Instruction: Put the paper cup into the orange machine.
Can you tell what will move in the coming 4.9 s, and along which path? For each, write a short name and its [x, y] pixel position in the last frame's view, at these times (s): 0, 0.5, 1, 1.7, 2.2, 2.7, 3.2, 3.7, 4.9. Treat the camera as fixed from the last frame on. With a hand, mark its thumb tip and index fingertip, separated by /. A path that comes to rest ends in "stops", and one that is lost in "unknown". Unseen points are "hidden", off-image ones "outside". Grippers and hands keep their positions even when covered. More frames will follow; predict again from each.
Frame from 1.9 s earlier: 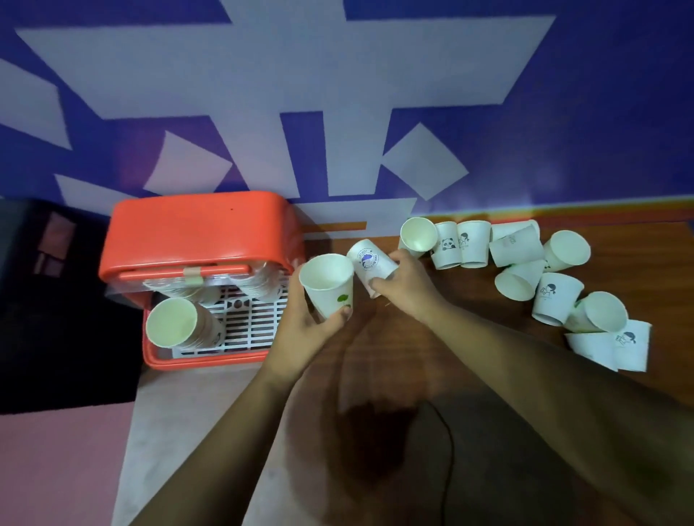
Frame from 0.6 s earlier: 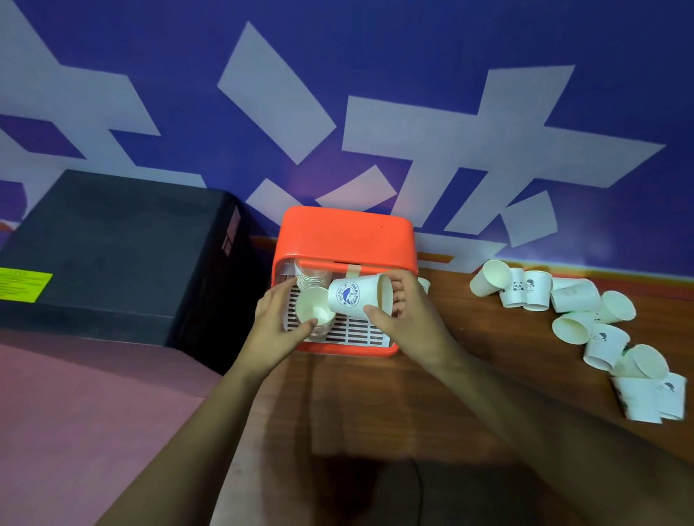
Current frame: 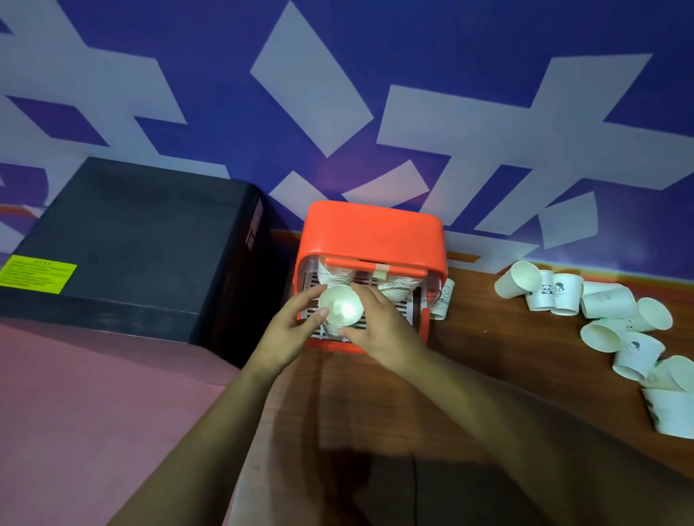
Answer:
white paper cup with HELLO print: [442, 298] [442, 298] [442, 298] [473, 308] [488, 302] [507, 335] [431, 335] [394, 319] [394, 323]
white paper cup: [518, 280] [518, 280] [518, 280] [518, 280] [518, 279] [501, 302] [457, 332] [450, 324] [439, 323]
left hand: [327, 310]/[327, 289] [322, 320]/[322, 310] [477, 343]/[473, 326] [477, 295]/[462, 309] [485, 301]/[478, 305] [524, 343]/[499, 317] [447, 340]/[423, 313] [411, 338]/[387, 308] [398, 343]/[380, 309]
right hand: [337, 328]/[351, 282] [370, 332]/[376, 301] [479, 310]/[479, 306] [501, 302]/[484, 305] [544, 291]/[541, 278] [524, 308]/[523, 306] [478, 330]/[484, 336] [461, 329]/[471, 328] [445, 333]/[460, 308]

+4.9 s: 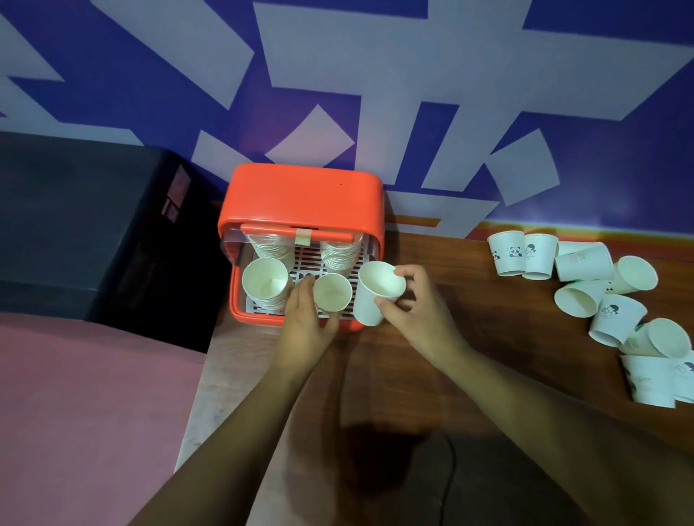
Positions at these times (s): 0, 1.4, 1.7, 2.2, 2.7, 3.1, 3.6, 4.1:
white paper cup: [377, 292] [339, 287] [338, 285] [341, 287] [341, 287] [341, 287] [341, 287] hidden
white paper cup with panda print: [507, 253] [507, 253] [507, 253] [507, 253] [507, 253] [490, 249] [478, 263] [376, 278]
white paper cup with cartoon girl: [540, 256] [540, 256] [540, 256] [540, 256] [540, 256] [523, 257] [519, 252] [444, 257]
left hand: [335, 314]/[315, 279] [327, 290]/[322, 265] [327, 289]/[318, 268] [357, 319]/[354, 308] [504, 255]/[483, 252] [510, 237]/[484, 244] [498, 255]/[473, 245] [393, 301]/[363, 261]
right hand: [376, 301]/[394, 274] [337, 311]/[343, 274] [337, 308]/[348, 278] [414, 304]/[421, 284] [545, 261]/[561, 246] [532, 257]/[542, 251] [510, 256]/[525, 262] [427, 283]/[452, 227]

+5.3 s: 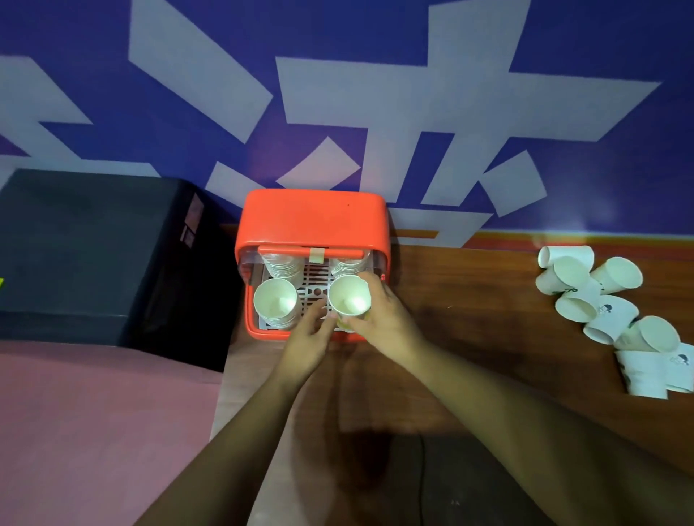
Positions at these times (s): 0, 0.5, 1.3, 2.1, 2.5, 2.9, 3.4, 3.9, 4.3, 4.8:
white paper cup with faint print: [563, 275] [563, 275] [563, 275] [575, 273] [561, 269] [556, 261] [354, 288] [351, 289] [348, 298] [343, 303]
white paper cup with green logo: [650, 335] [650, 335] [650, 335] [643, 335] [642, 326] [642, 289] [454, 273] [419, 280] [388, 284] [365, 289]
left hand: [334, 313]/[333, 300] [336, 317]/[340, 298] [412, 337]/[411, 332] [610, 294]/[578, 257] [579, 283]/[567, 248] [588, 279]/[561, 238] [376, 306]/[345, 270] [369, 302]/[340, 273] [359, 317]/[346, 283] [342, 317]/[337, 284]
right hand: [341, 319]/[356, 277] [358, 323]/[363, 289] [493, 330]/[502, 311] [646, 342]/[685, 321] [642, 332]/[665, 314] [637, 299]/[655, 266] [439, 290]/[454, 245] [405, 293]/[428, 255] [377, 303]/[395, 261] [358, 315]/[377, 270]

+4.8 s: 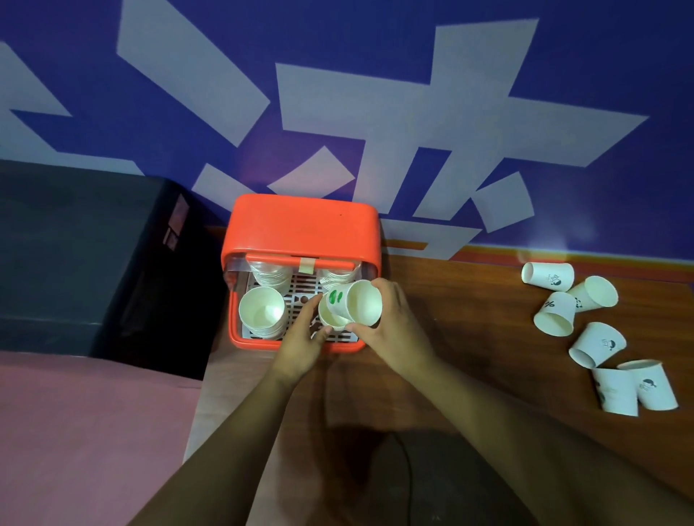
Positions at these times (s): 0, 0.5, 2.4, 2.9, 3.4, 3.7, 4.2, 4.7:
white paper cup with green logo: [356, 303] [344, 317] hidden [432, 345] hidden hidden hidden hidden
white paper cup with green pattern: [616, 392] [616, 392] [614, 395] [568, 373] [343, 320] [336, 302] [331, 312] hidden
white paper cup with cartoon girl: [652, 385] [652, 385] [652, 381] [612, 358] [436, 327] [407, 303] [363, 296] [343, 307]
left hand: [329, 328]/[326, 294] [326, 317]/[330, 306] [624, 391]/[595, 378] [588, 365]/[550, 346] [365, 333]/[327, 300] [354, 315]/[329, 283] [325, 322]/[310, 295] [320, 309]/[323, 292]
right hand: [347, 328]/[368, 283] [344, 338]/[352, 292] [651, 384]/[661, 364] [608, 356]/[617, 324] [427, 332]/[445, 286] [396, 312]/[418, 269] [349, 323]/[368, 273] [333, 329]/[350, 283]

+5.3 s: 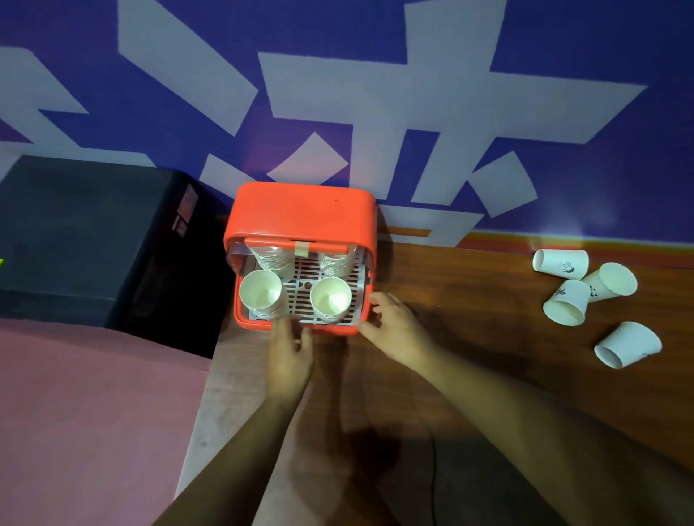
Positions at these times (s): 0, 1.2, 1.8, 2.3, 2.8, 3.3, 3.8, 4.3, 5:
white paper cup with small dark print: [567, 303] [575, 301] [541, 294] [323, 308] [329, 288] hidden hidden hidden hidden
white paper cup with cartoon girl: [628, 345] [609, 335] [610, 305] [402, 298] [381, 288] [337, 289] [327, 295] [336, 297] [336, 297]
left hand: [309, 329]/[307, 323] [583, 313]/[554, 290] [556, 312]/[523, 281] [337, 324]/[299, 268] [341, 308]/[323, 269] [314, 293]/[313, 271] [312, 304]/[316, 282] [327, 328]/[326, 319] [578, 273]/[570, 246]
right hand: [356, 322]/[367, 298] [613, 321]/[628, 324] [596, 312]/[629, 262] [388, 321]/[421, 258] [363, 310]/[394, 262] [320, 313]/[342, 260] [320, 313]/[335, 268] [381, 325]/[390, 297] [624, 286]/[652, 268]

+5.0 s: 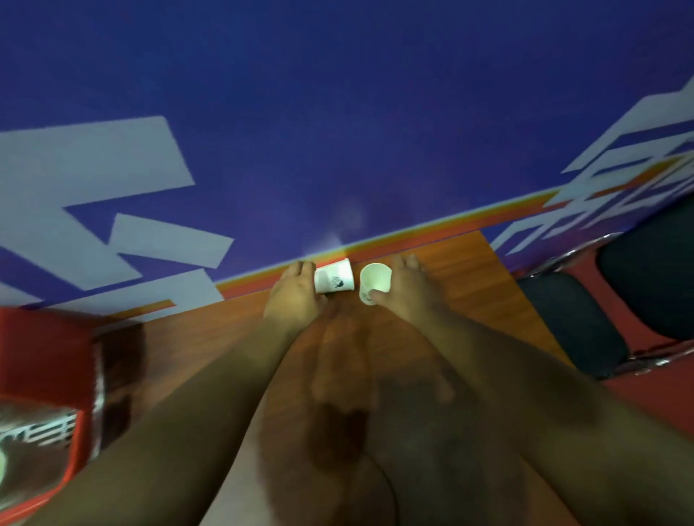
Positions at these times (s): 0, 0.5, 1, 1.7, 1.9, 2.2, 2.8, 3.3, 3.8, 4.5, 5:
white paper cup with cartoon girl: [333, 277] [339, 287] [238, 305] outside outside outside outside outside outside stops
white paper cup with panda print: [375, 282] [363, 291] [284, 305] outside outside outside hidden hidden hidden hidden hidden
left hand: [325, 296]/[314, 269] [340, 302]/[328, 278] [251, 322]/[215, 271] outside outside outside outside outside outside outside outside
right hand: [370, 294]/[392, 264] [360, 302]/[374, 273] [260, 335]/[278, 286] outside outside outside outside outside outside/[4, 444] outside outside

